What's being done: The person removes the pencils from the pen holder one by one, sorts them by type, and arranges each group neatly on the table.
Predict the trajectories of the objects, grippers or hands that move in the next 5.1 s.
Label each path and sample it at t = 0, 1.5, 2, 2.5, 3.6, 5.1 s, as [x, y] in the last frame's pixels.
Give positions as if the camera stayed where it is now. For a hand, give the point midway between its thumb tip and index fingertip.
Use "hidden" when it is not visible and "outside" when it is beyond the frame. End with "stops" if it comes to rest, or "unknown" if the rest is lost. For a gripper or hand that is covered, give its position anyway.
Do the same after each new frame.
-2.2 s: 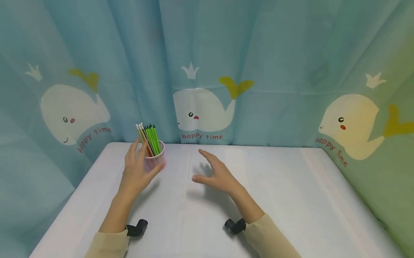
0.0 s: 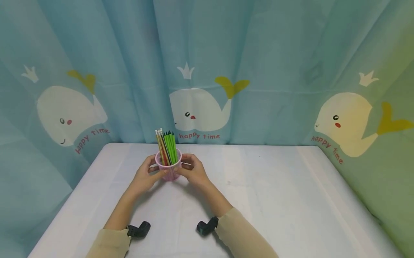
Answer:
pink mesh pen holder: [169, 165] [193, 175] [203, 180] [205, 182] [212, 185] [213, 185]
left hand: [162, 162] [185, 173] [193, 178] [195, 179] [203, 181] [205, 181]
right hand: [177, 163] [201, 172] [210, 176] [213, 178] [222, 181] [216, 168]

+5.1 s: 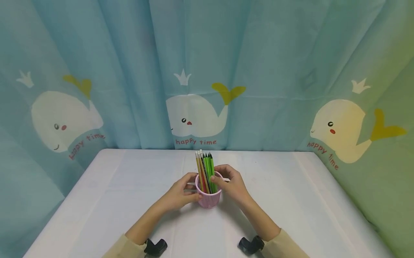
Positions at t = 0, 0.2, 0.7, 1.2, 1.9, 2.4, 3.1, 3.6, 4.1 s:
green pencil: hidden [214, 176] [222, 173] [228, 166] [238, 161] [245, 158] [245, 163] [242, 169] [242, 175]
right hand: [213, 173] [214, 173] [222, 169] [230, 162] [240, 158] [247, 155] [247, 157] [243, 161] [241, 167]

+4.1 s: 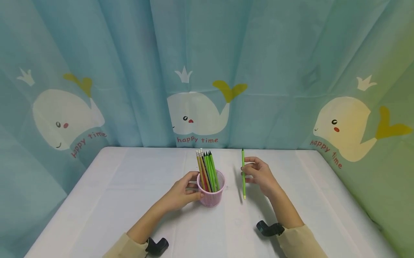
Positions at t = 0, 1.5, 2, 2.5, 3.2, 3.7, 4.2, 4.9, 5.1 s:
green pencil: [244, 174] [238, 190] stops
green pencil: hidden hidden hidden hidden [214, 173] [215, 173] [217, 171] [224, 162] [226, 160]
right hand: [243, 166] [238, 179] [236, 174] [225, 168] [212, 169] [214, 169] [219, 164] [226, 157] [227, 156]

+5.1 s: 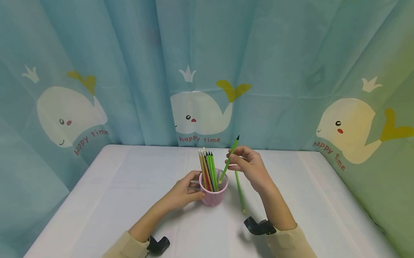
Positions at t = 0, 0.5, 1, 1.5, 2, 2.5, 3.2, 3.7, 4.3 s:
green pencil: [229, 160] [233, 159] [240, 157] [246, 158] [249, 163] [251, 169] [248, 177] [244, 183] [244, 186]
right hand: [230, 156] [234, 151] [240, 147] [245, 148] [247, 152] [249, 157] [245, 168] [241, 174] [240, 178]

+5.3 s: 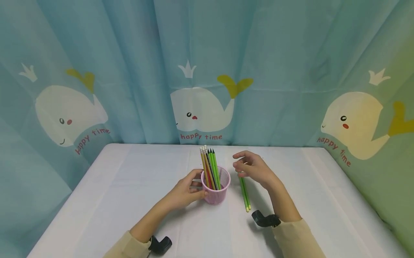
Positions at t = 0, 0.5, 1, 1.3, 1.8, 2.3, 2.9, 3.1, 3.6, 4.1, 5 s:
green pencil: hidden hidden [217, 171] [217, 171] [220, 170] [220, 170] [225, 164] [227, 163] [228, 161] [231, 159] [246, 154]
right hand: [233, 162] [220, 163] [214, 167] [217, 166] [219, 166] [222, 163] [228, 156] [230, 155] [231, 153] [234, 149] [248, 144]

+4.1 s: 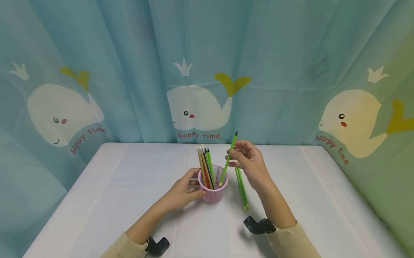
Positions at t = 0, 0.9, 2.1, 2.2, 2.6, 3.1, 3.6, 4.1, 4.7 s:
green pencil: [228, 158] [244, 153] [250, 166] [250, 168] [248, 171] [247, 176] [246, 181] [245, 183] [243, 190]
right hand: [232, 149] [246, 143] [247, 154] [247, 155] [246, 160] [245, 164] [243, 170] [242, 173] [241, 167]

